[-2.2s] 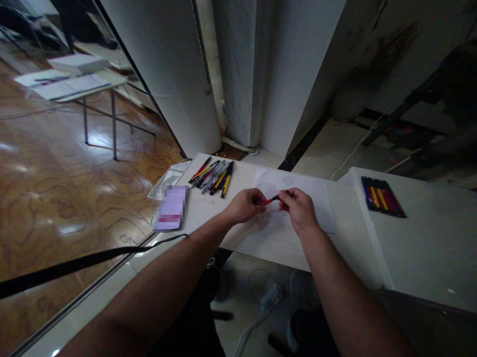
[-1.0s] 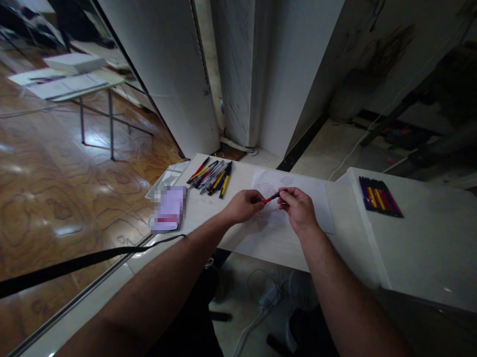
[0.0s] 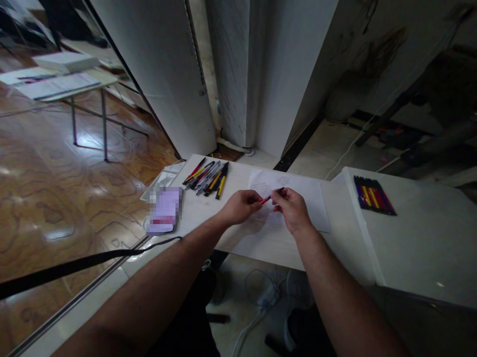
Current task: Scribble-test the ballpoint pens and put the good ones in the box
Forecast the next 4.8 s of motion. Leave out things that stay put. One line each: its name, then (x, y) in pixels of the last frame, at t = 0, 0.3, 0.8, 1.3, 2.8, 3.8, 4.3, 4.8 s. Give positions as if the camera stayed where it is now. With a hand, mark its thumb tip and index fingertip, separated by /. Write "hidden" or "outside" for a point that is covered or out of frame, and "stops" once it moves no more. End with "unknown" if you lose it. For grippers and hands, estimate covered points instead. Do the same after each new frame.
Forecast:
black pen grip section: (277, 191) (278, 192) (279, 192) (283, 189) (283, 189) (281, 190) (282, 190) (293, 185)
right hand: (272, 194)/(274, 192) (270, 196)/(270, 193) (270, 195)/(270, 190) (272, 192)/(273, 192) (273, 192)/(273, 190) (271, 194)/(268, 191) (271, 194)/(271, 191) (288, 185)/(284, 183)

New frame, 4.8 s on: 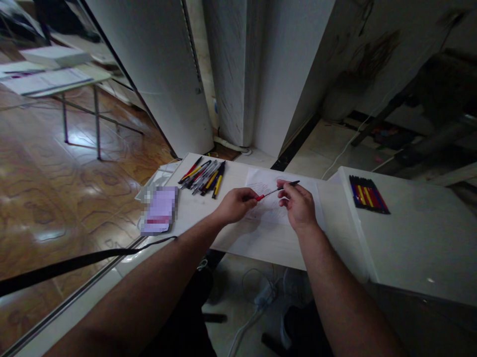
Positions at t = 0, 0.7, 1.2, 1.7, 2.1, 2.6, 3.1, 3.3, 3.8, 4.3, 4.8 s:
black pen grip section: (290, 184) (290, 190) (304, 187) (299, 188) (302, 186) (286, 194) (288, 194) (290, 192) (306, 189) (289, 194) (304, 191)
thin pen ink refill: (271, 192) (270, 192) (283, 186) (276, 192) (278, 189) (267, 193) (269, 192) (269, 192) (269, 188) (271, 192) (279, 186)
left hand: (258, 202)/(258, 203) (257, 202)/(258, 202) (257, 203)/(258, 202) (262, 203)/(260, 200) (257, 199)/(258, 196) (255, 199)/(256, 197) (257, 199)/(257, 197) (258, 201)/(265, 192) (260, 202)/(265, 192) (263, 205)/(268, 195) (259, 200)/(261, 199)
right hand: (285, 184)/(281, 182) (278, 188)/(279, 187) (295, 180)/(297, 182) (287, 182)/(289, 186) (293, 182)/(294, 183) (271, 191)/(271, 191) (274, 189)/(274, 189) (275, 188)/(275, 189) (291, 183)/(293, 182) (273, 189)/(272, 192) (290, 181)/(288, 182)

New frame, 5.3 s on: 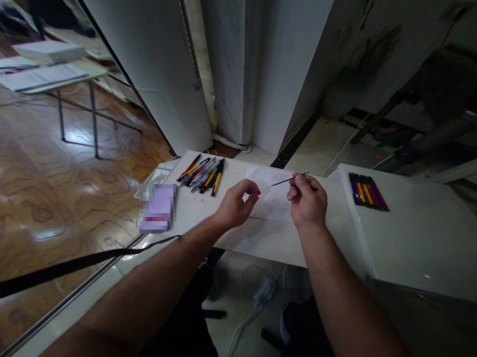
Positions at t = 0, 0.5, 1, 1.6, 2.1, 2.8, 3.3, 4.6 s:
black pen grip section: (311, 185) (309, 188) (307, 187) (307, 189) (288, 192) stops
thin pen ink refill: (285, 181) (283, 184) (281, 184) (282, 183) (270, 186) (271, 187) stops
right hand: (297, 176)/(297, 178) (295, 178)/(293, 179) (293, 178)/(291, 180) (294, 178)/(291, 181) (274, 185)/(271, 184) (278, 182)/(275, 182) (278, 183)/(275, 185) (278, 185)/(273, 186)

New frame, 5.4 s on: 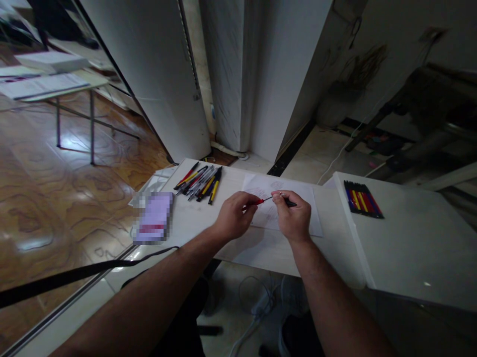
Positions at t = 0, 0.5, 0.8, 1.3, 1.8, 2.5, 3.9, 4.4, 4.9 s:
black pen grip section: (289, 202) (288, 202) (292, 201) (295, 200) (296, 199) (293, 200) (290, 188) stops
right hand: (275, 193)/(273, 194) (274, 192)/(270, 192) (280, 190)/(275, 187) (280, 191)/(275, 189) (281, 190)/(278, 189) (278, 191)/(274, 191) (290, 187)/(291, 185) stops

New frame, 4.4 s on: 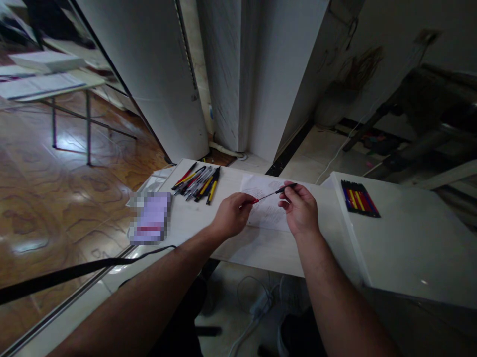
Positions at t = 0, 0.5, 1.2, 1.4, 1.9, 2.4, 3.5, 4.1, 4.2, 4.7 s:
black pen grip section: (285, 188) (285, 189) (268, 196) stops
right hand: (286, 188)/(287, 185) (285, 189)/(287, 185) (270, 196)/(271, 191) (269, 196)/(270, 191) (267, 196)/(268, 193) (265, 197)/(268, 196) (268, 197)/(269, 193) (268, 196)/(269, 194) (269, 197)/(269, 190) (268, 197)/(266, 194)

